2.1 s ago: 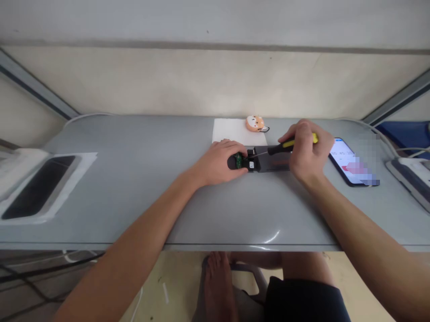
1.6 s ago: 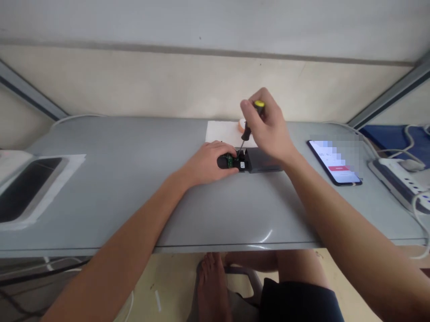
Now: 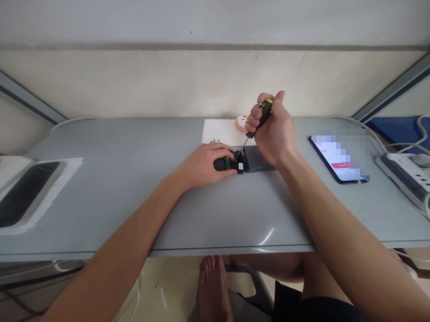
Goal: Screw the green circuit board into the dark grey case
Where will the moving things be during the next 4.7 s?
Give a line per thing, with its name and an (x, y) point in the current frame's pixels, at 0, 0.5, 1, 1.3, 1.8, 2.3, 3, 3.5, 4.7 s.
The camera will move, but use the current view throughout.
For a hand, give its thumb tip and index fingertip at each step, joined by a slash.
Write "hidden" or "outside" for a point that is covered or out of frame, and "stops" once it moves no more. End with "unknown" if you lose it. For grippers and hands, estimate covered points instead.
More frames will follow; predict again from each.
right hand: (295, 76)/(263, 105) (289, 74)/(259, 106) (286, 80)/(262, 107) (292, 80)/(267, 112) (283, 79)/(265, 112) (297, 71)/(268, 110) (284, 80)/(268, 113) (287, 79)/(264, 107) (285, 79)/(270, 111)

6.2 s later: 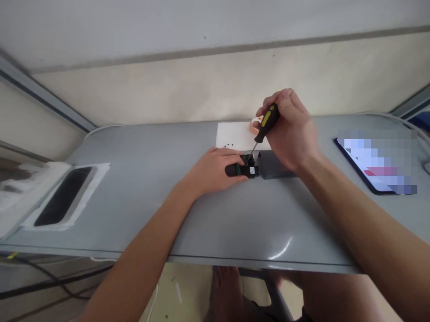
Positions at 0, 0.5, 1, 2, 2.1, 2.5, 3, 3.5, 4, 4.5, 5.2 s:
right hand: (284, 80)/(282, 106) (295, 86)/(290, 109) (289, 86)/(286, 108) (295, 86)/(284, 106) (288, 85)/(285, 114) (306, 74)/(280, 109) (307, 73)/(276, 109) (308, 72)/(277, 107) (294, 80)/(277, 105) (290, 83)/(274, 105) (304, 77)/(278, 108)

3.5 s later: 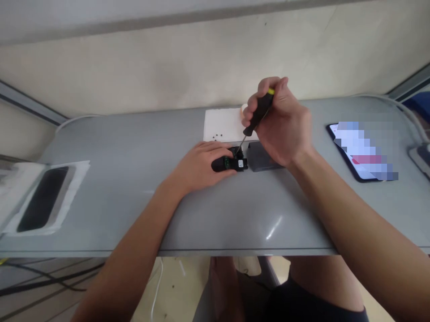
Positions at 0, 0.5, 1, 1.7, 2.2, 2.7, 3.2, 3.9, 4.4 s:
right hand: (299, 54)/(265, 97) (283, 65)/(265, 96) (278, 69)/(261, 95) (294, 60)/(265, 99) (284, 65)/(264, 96) (289, 60)/(269, 99) (289, 61)/(271, 101) (285, 64)/(265, 102) (293, 66)/(270, 106)

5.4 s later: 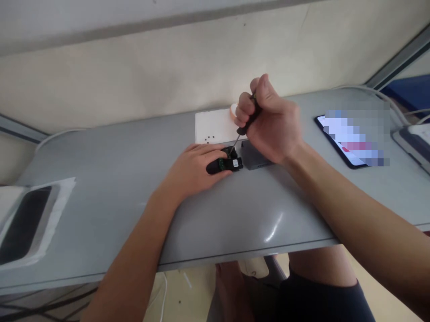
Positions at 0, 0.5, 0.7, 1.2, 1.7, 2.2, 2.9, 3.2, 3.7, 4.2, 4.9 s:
black and yellow screwdriver: (249, 121) (246, 119) (244, 111) (244, 113) (244, 109) (244, 108) (243, 109) (244, 108) (245, 108) (245, 108) (243, 111)
left hand: (229, 171)/(230, 159) (229, 172)/(230, 161) (229, 173)/(228, 162) (229, 172)/(228, 164) (229, 173)/(227, 157) (230, 171)/(231, 152) (230, 172)/(231, 152) (231, 171)/(230, 150) (232, 168)/(228, 146) stops
right hand: (260, 68)/(260, 97) (272, 61)/(252, 99) (272, 61)/(243, 90) (267, 62)/(241, 96) (272, 62)/(242, 91) (280, 61)/(245, 93) (278, 64)/(247, 93) (275, 56)/(244, 92) (263, 70)/(244, 93) (266, 67)/(244, 93) (265, 61)/(243, 95)

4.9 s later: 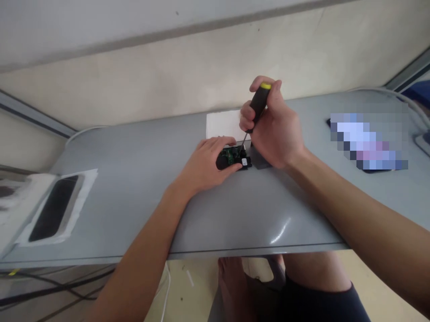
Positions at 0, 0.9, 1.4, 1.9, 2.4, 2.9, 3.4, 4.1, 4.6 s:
black and yellow screwdriver: (256, 109) (256, 109) (260, 105) (286, 93) (249, 113) (223, 114) (216, 115) (212, 110) (211, 107)
left hand: (237, 165)/(237, 146) (235, 162)/(239, 150) (233, 158)/(239, 151) (242, 124)/(242, 128) (201, 142)/(205, 149) (206, 151)/(215, 150) (210, 154)/(217, 151) stops
right hand: (280, 61)/(256, 94) (284, 61)/(255, 94) (298, 54)/(266, 89) (342, 35)/(303, 77) (273, 59)/(256, 95) (236, 67)/(231, 97) (223, 71)/(214, 97) (216, 60)/(208, 94) (217, 53)/(208, 96)

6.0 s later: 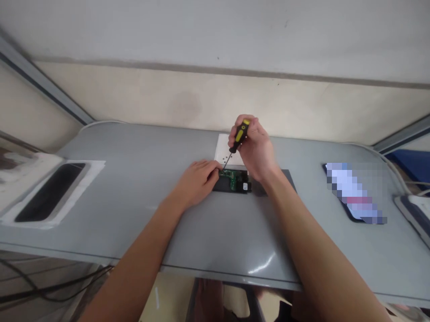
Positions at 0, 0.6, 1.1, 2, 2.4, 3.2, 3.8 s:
right hand: (255, 110)/(241, 126) (263, 108)/(241, 122) (259, 111)/(241, 122) (256, 108)/(241, 130) (246, 114)/(241, 131) (255, 114)/(246, 132) (249, 118)/(245, 133)

